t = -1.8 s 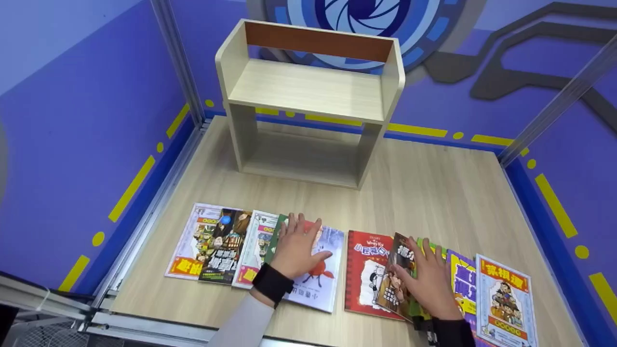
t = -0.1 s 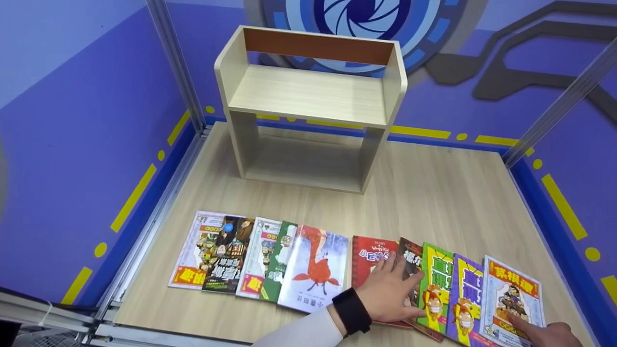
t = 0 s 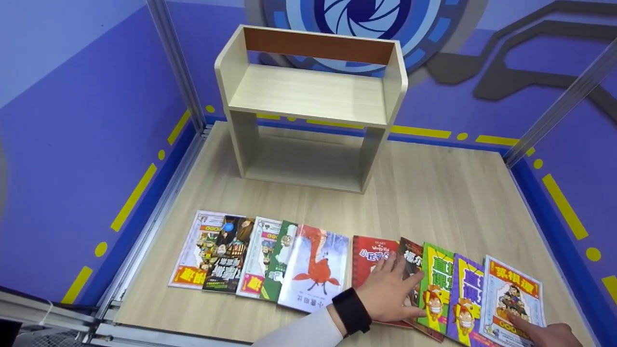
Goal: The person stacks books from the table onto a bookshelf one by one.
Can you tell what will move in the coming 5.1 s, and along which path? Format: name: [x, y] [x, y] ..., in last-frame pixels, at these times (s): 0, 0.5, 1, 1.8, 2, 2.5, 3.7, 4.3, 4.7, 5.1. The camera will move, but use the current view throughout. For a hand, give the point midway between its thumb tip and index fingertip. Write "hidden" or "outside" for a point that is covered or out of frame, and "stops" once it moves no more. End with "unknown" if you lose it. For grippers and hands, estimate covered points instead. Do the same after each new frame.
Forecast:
white book with red and yellow title: [513, 304] [513, 305] [498, 293] [471, 274] [415, 283] [379, 298] [355, 260] [339, 239] [335, 224] [323, 195]

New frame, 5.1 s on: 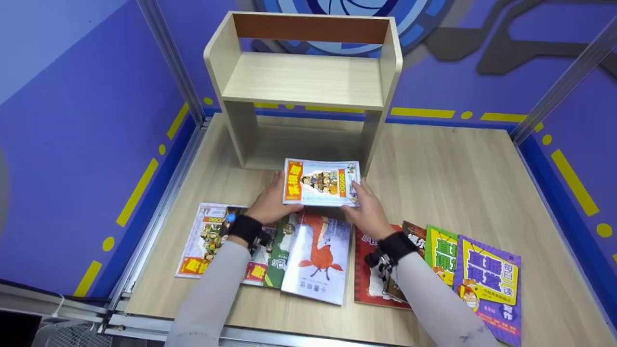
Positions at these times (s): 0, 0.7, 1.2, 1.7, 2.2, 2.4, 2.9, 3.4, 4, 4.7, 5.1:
white book with red and yellow title: [322, 182] [310, 155] stops
left hand: [297, 190] [292, 165] [288, 156] [305, 167] [328, 206] [334, 216] [357, 236] [413, 255] [460, 289] [465, 291] [463, 294]
right hand: [351, 198] [337, 171] [342, 163] [346, 185] [356, 213] [363, 227] [410, 248] [493, 283] [508, 308] [512, 305] [520, 295]

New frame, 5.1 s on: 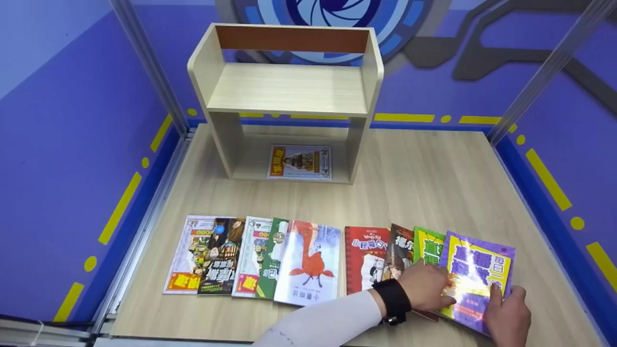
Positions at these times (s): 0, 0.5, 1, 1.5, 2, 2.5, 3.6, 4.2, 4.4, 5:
purple book with yellow title panel: [475, 283] [427, 273] [378, 268] [354, 227] [339, 221] [333, 206] [305, 181] [300, 160] [301, 151] [302, 161]
left hand: [452, 294] [397, 237] [365, 243] [326, 216] [306, 218] [298, 211] [281, 190] [282, 169] [282, 164] [286, 168]
right hand: [505, 291] [452, 266] [396, 255] [393, 221] [379, 223] [373, 222] [337, 195] [328, 173] [327, 166] [326, 177]

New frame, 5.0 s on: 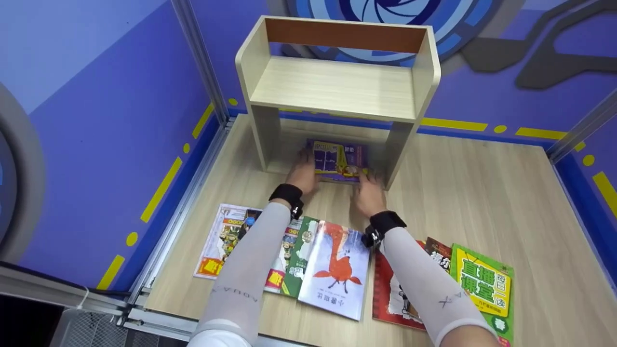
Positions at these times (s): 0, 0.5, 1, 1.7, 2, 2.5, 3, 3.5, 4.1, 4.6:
bright green book with yellow title panel: [482, 293] [482, 293] [482, 293] [480, 300] [478, 299] [478, 299] [477, 299] [487, 302] [435, 304] [399, 292]
left hand: [320, 167] [339, 195] [393, 247] [461, 305] [465, 308] [463, 308] [461, 311] [451, 288] [415, 249] [385, 250]
right hand: [361, 180] [375, 211] [442, 270] [516, 320] [511, 320] [510, 321] [510, 318] [518, 310] [459, 293] [417, 278]

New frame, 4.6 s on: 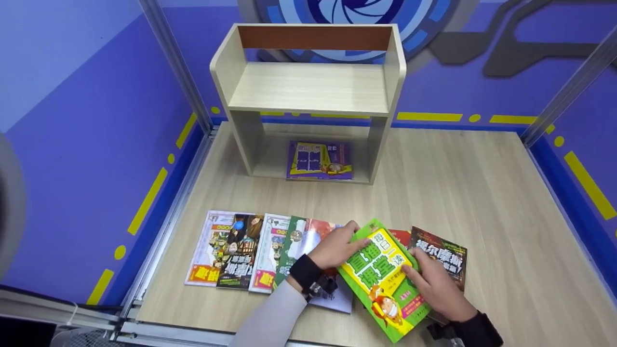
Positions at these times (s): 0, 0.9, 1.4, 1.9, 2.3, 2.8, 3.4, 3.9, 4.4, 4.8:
bright green book with yellow title panel: [385, 280] [358, 256] [342, 239] [331, 210] [328, 178] [326, 133] [321, 85] stops
left hand: [370, 241] [325, 232] [304, 233] [300, 220] [297, 192] [295, 145] [295, 94] [298, 95] [316, 139] [335, 197]
right hand: [402, 265] [394, 248] [386, 243] [370, 222] [368, 193] [366, 146] [364, 99] [363, 106] [368, 153] [381, 204]

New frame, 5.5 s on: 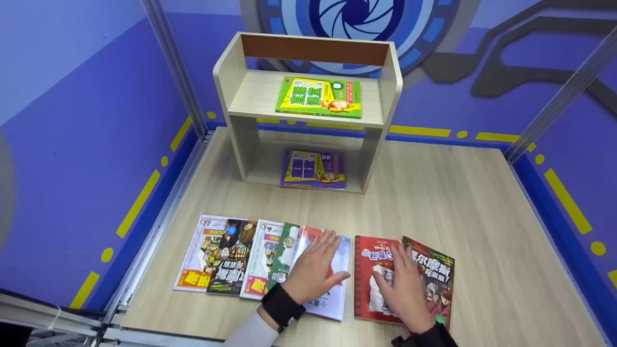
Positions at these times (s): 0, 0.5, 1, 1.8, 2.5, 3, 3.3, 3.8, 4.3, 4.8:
dark illustrated detective book: [431, 284] [431, 284] [447, 277] [444, 274] [448, 273] [446, 272] [438, 253] [420, 244] [396, 227] [366, 213]
left hand: [349, 256] [385, 275] [401, 283] [402, 295] [375, 251] [373, 255] [361, 241] [349, 240] [340, 232] [322, 223]
right hand: [388, 261] [424, 280] [446, 290] [446, 288] [422, 274] [410, 268] [432, 253] [418, 256] [407, 248] [386, 239]

